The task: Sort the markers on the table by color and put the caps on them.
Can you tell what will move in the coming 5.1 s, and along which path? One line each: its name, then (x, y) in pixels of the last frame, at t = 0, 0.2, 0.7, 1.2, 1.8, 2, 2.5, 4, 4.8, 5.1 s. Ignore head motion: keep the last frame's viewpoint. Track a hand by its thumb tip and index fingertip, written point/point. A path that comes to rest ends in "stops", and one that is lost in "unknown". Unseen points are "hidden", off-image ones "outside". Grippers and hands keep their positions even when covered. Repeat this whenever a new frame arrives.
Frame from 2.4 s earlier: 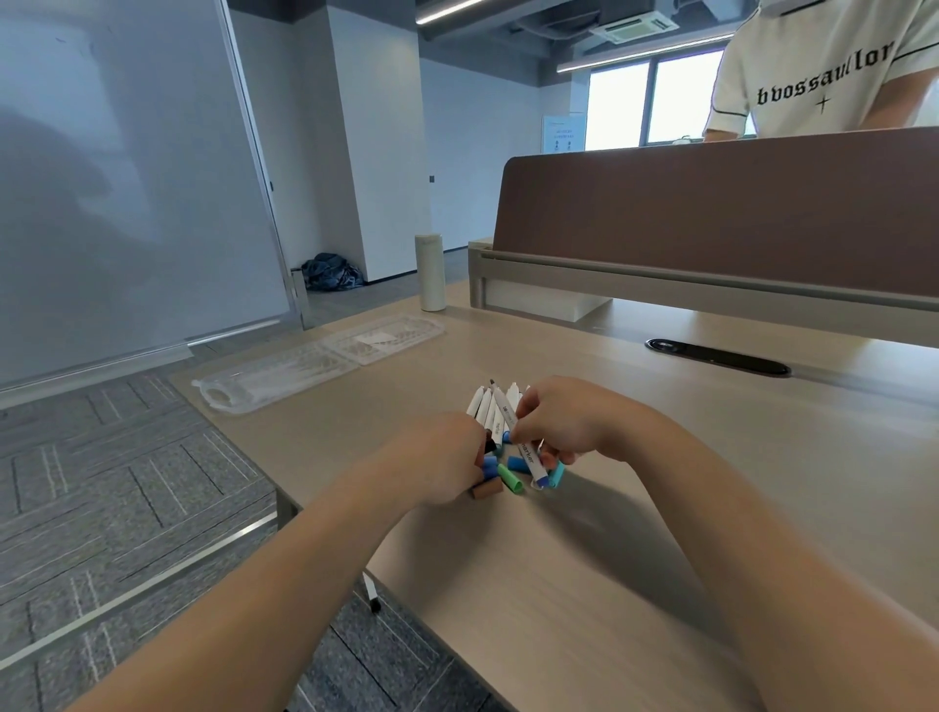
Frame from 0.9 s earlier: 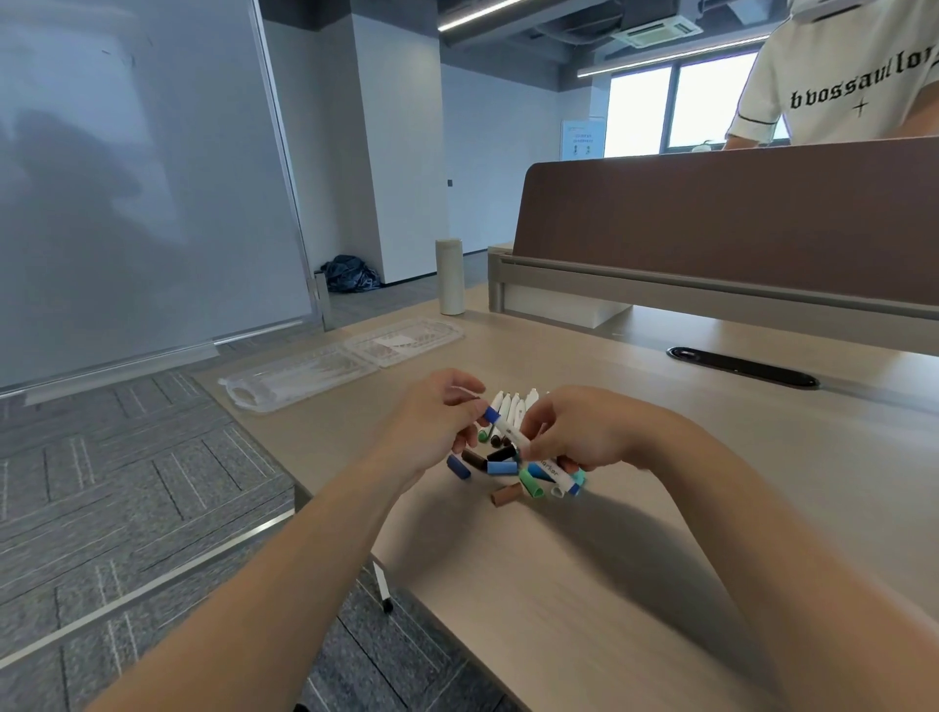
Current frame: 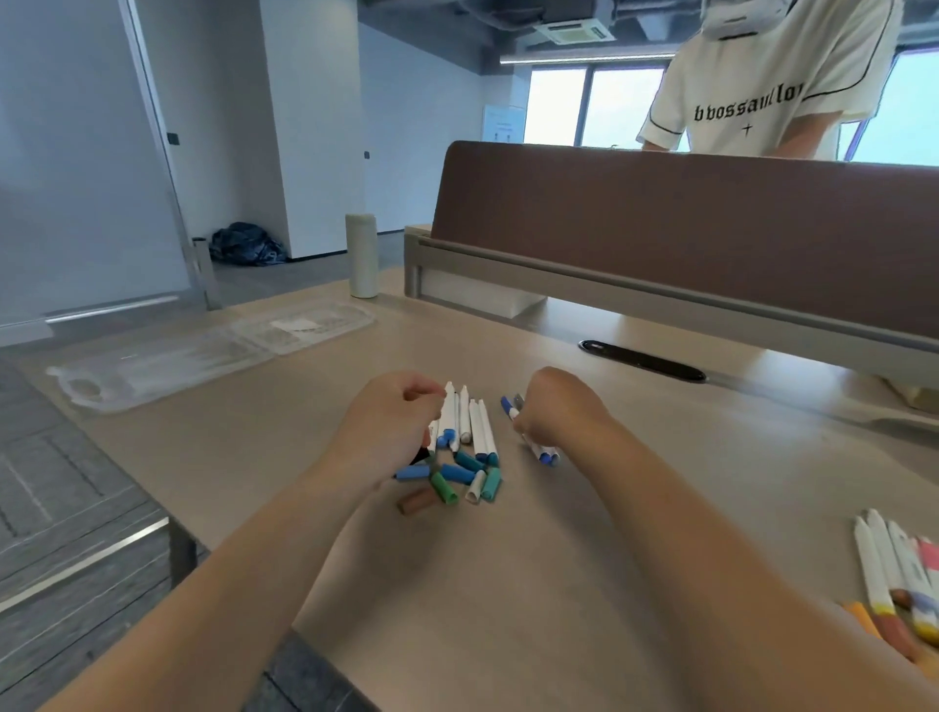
white marker with royal blue end: (533, 437) (545, 454) stops
white marker with teal end: (486, 429) (486, 429) (499, 434) (489, 434) (501, 430) (500, 429) (472, 470) (524, 437) (523, 461) (523, 461)
dark teal cap: (468, 461) (468, 461) (468, 461) hidden hidden hidden (419, 394) (498, 392) hidden hidden
navy cap: (411, 473) (411, 473) (411, 473) (411, 473) (411, 473) (411, 473) (411, 473) (411, 473) (411, 473) (387, 461)
left hand: (434, 391)/(450, 389) (425, 393)/(442, 389) (420, 409)/(433, 410) (436, 442)/(452, 444) (460, 445)/(467, 457) (453, 457)/(441, 467) (415, 394)/(422, 384) (438, 385)/(453, 385) (377, 426)/(386, 426) (387, 470)/(355, 471)
right hand: (526, 417)/(536, 421) (509, 420)/(509, 423) (503, 434)/(506, 440) (489, 426)/(488, 435) (508, 426)/(506, 449) (509, 425)/(503, 446) (465, 451)/(465, 460) (516, 413)/(520, 414) (471, 444)/(477, 446) (474, 445)/(479, 446)

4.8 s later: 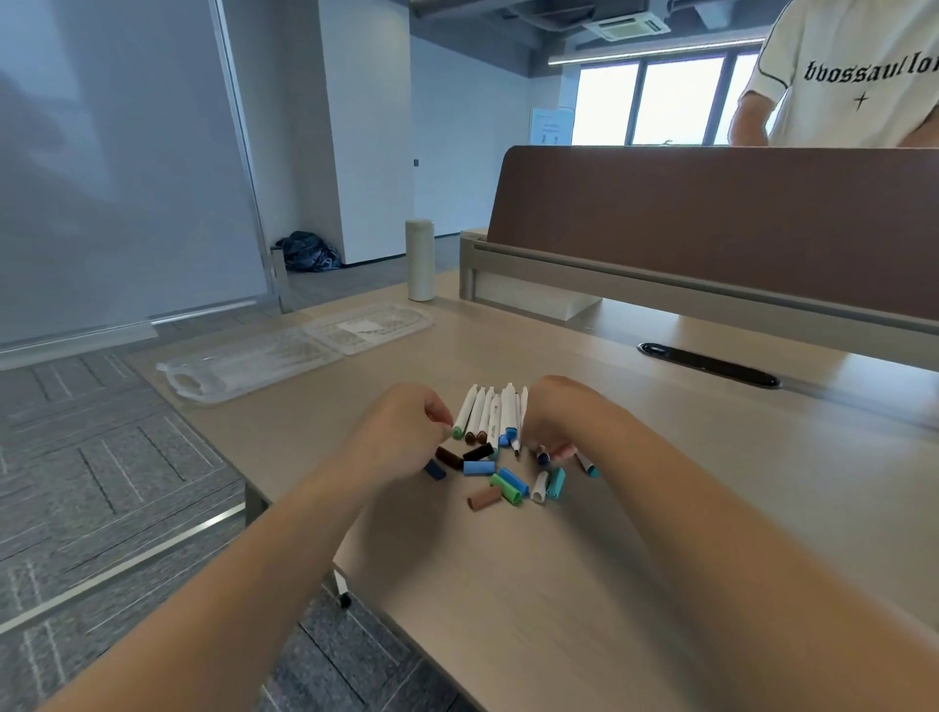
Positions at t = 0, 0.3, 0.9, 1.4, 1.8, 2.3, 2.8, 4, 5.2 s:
white marker with navy end: (530, 426) (537, 425) (499, 440) (507, 445) (490, 436) (492, 400) (571, 426) (580, 455) (580, 455)
navy cap: (434, 470) (432, 455) (429, 425) (446, 412) (440, 412) (462, 385) (549, 393) hidden hidden
all-white marker: hidden hidden hidden hidden hidden hidden (526, 413) (561, 394) (543, 431)
white cap: (540, 487) (540, 487) (540, 487) (540, 487) (540, 487) (540, 487) (540, 487) hidden (487, 390)
left hand: (445, 423)/(453, 423) (454, 465)/(425, 464) (434, 440)/(434, 433) (436, 419)/(441, 410) (439, 389)/(441, 409) (458, 357)/(465, 379) (484, 379)/(496, 382) (559, 487)/(550, 456) (479, 393)/(486, 390)
right hand: (533, 443)/(539, 446) (537, 444)/(542, 445) (484, 443)/(493, 442) (492, 450)/(491, 436) (476, 436)/(473, 438) (489, 404)/(483, 415) (562, 410)/(579, 420) (565, 416)/(570, 433) (531, 436)/(529, 431)

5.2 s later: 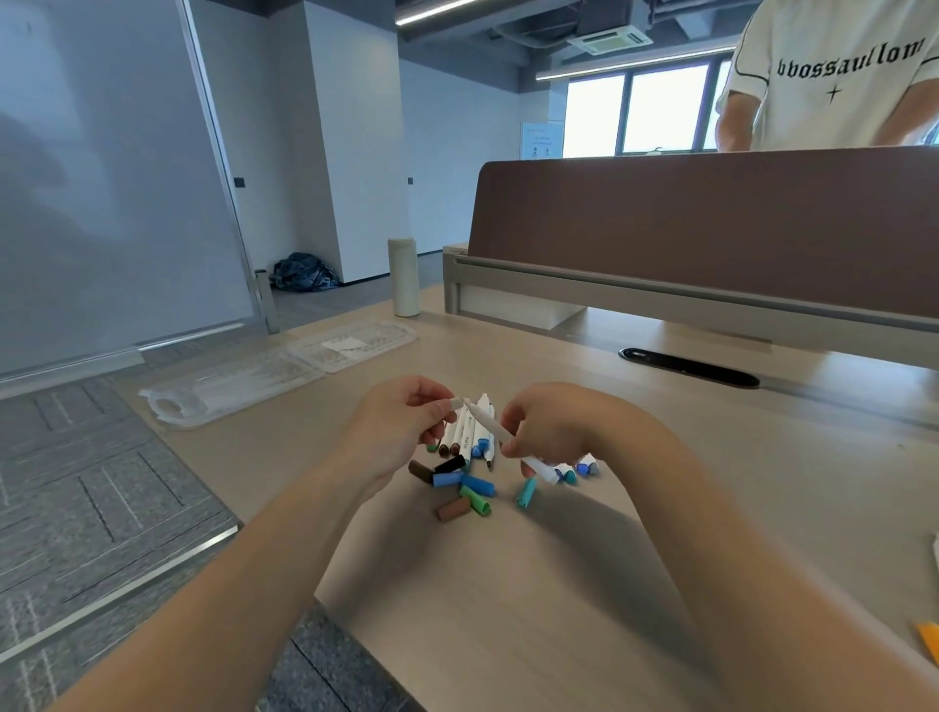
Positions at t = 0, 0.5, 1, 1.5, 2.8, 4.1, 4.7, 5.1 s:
all-white marker: (511, 440) (508, 443) (502, 444) (492, 456) (490, 410) (533, 459) stops
white cap: (453, 402) (449, 400) (425, 411) (435, 411) (456, 375) hidden hidden hidden
white marker with blue end: hidden hidden hidden hidden hidden (465, 430) (516, 433) (509, 430)
blue cap: (478, 484) (478, 484) (478, 484) (478, 484) (478, 484) (478, 484) (489, 486) (457, 423)
left hand: (446, 405)/(454, 402) (436, 401)/(450, 399) (430, 392)/(434, 391) (432, 392)/(433, 391) (440, 378)/(444, 361) (444, 422)/(454, 427) (492, 479)/(491, 473) (457, 401)/(463, 401)
right hand: (499, 446)/(499, 442) (499, 448)/(498, 441) (494, 450)/(495, 445) (489, 461)/(496, 465) (483, 412)/(489, 428) (484, 420)/(487, 434) (527, 440)/(534, 462) (505, 427)/(513, 440)

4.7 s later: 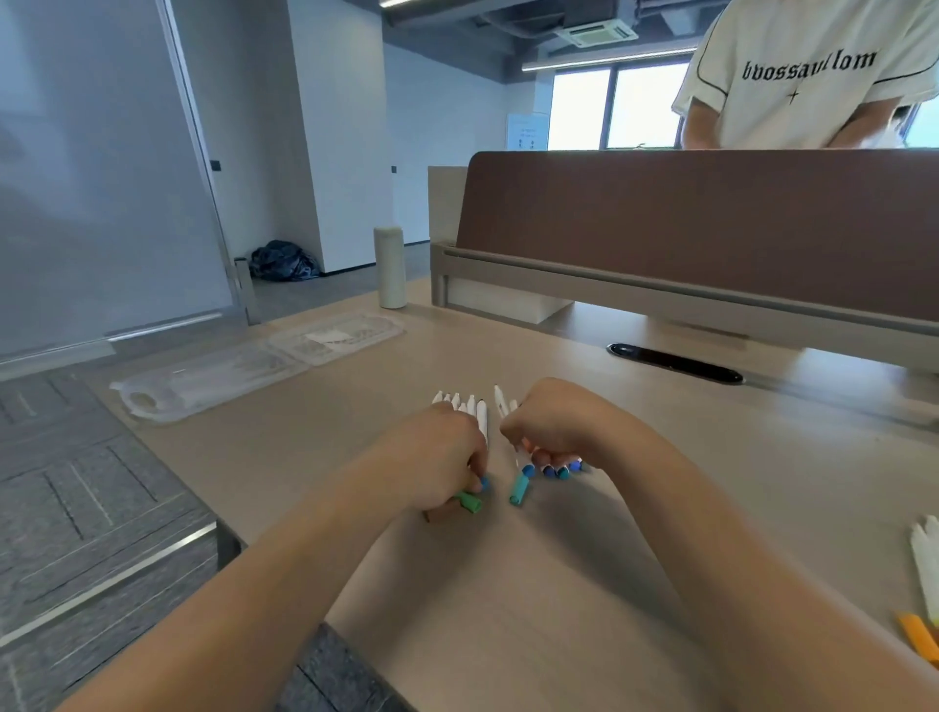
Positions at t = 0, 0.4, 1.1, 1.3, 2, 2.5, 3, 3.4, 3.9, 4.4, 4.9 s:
white marker with blue end: (512, 430) (506, 428) (486, 467) (477, 444) (504, 444) (516, 461) stops
blue cap: (483, 483) (450, 420) (445, 412) (440, 396) (497, 405) hidden hidden hidden hidden hidden hidden
white marker with dark brown end: hidden (482, 433) (482, 433) (482, 433) (482, 433) (487, 448) (474, 426) (466, 413) (474, 379) (460, 394) (459, 414)
dark brown cap: (413, 470) (413, 470) (413, 470) (413, 470) (413, 470) (413, 470) (412, 469) (393, 442) (435, 443) (428, 443) (416, 415)
left hand: (484, 476)/(483, 470) (450, 397)/(456, 397) (441, 393)/(440, 395) (429, 378)/(434, 379) (437, 389)/(451, 394) (417, 393)/(432, 397) (395, 463)/(423, 454) (411, 449)/(413, 446) (418, 445)/(430, 432) (421, 441)/(431, 439) (414, 412)/(430, 412)
right hand: (521, 436)/(527, 458) (499, 424)/(507, 437) (475, 455)/(482, 467) (462, 429)/(464, 440) (516, 419)/(514, 420) (486, 428)/(485, 429) (483, 426)/(487, 442) (468, 423)/(464, 428) (478, 371)/(471, 378) (450, 399)/(449, 404) (458, 415)/(469, 403)

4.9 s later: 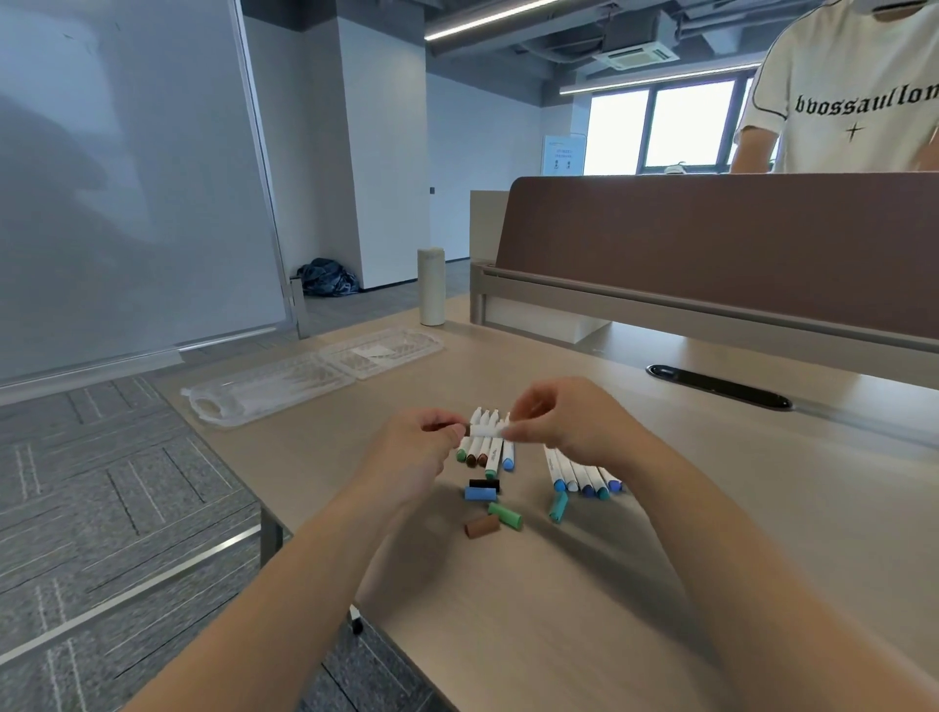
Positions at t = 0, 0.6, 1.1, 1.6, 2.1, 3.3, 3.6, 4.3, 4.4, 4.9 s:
white marker with dark brown end: (502, 430) (525, 439) (534, 452) (539, 466) (540, 475) (544, 492) stops
dark brown cap: (461, 429) (515, 385) (530, 396) (534, 423) (529, 436) hidden hidden hidden hidden hidden
white marker with light blue end: (508, 451) (508, 451) (508, 451) (508, 451) (508, 451) (516, 436) (529, 452) (534, 488) stops
light blue cap: (480, 495) (480, 495) (480, 495) (480, 495) (480, 495) (487, 496) (485, 495) (469, 453) stops
left hand: (457, 427)/(473, 426) (468, 428)/(487, 420) (470, 438)/(489, 437) (461, 439)/(480, 440) (456, 442)/(473, 443) (489, 493)/(483, 487) (488, 488)/(479, 492) (459, 461)/(467, 455) stops
right hand: (501, 431)/(511, 420) (519, 422)/(513, 430) (533, 435)/(533, 446) (528, 445)/(541, 440) (528, 438)/(540, 438) (520, 446)/(527, 451) (528, 458)/(534, 467) (538, 493)/(535, 486) stops

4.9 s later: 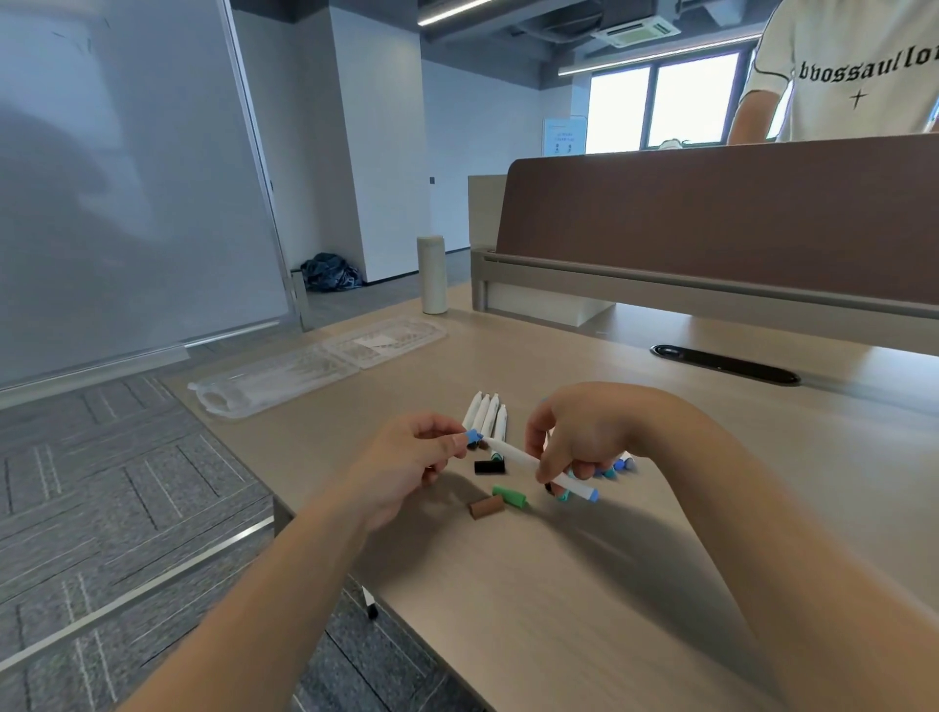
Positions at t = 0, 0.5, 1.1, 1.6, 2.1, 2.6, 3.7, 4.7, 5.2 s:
white marker with light blue end: (540, 468) (540, 465) (533, 468) (529, 413) (531, 450) stops
light blue cap: (472, 437) (458, 435) (479, 440) (510, 383) hidden hidden hidden (531, 411) (531, 411)
white marker with turquoise end: (500, 427) (500, 427) (500, 427) (500, 427) (500, 427) (506, 451) (543, 432) (562, 441) (593, 433)
green cap: (511, 498) (511, 498) (511, 498) (511, 498) (511, 498) (511, 498) (500, 434) (527, 491) (523, 490)
turquoise cap: (565, 495) (565, 495) (565, 495) (565, 495) (565, 495) (565, 495) (565, 495) (565, 495) (580, 480)
left hand: (464, 441)/(470, 438) (458, 429)/(469, 422) (475, 427)/(465, 425) (473, 409)/(484, 392) (460, 416)/(466, 417) (454, 419)/(460, 423) (497, 435)/(501, 439) (531, 485)/(529, 489) (597, 484)/(569, 478)
right hand: (538, 471)/(534, 463) (536, 469)/(532, 460) (524, 466)/(523, 461) (527, 419)/(545, 434) (529, 413)/(526, 418) (500, 427)/(501, 424) (540, 430)/(548, 444) (549, 434)/(561, 450) (573, 428)/(591, 447)

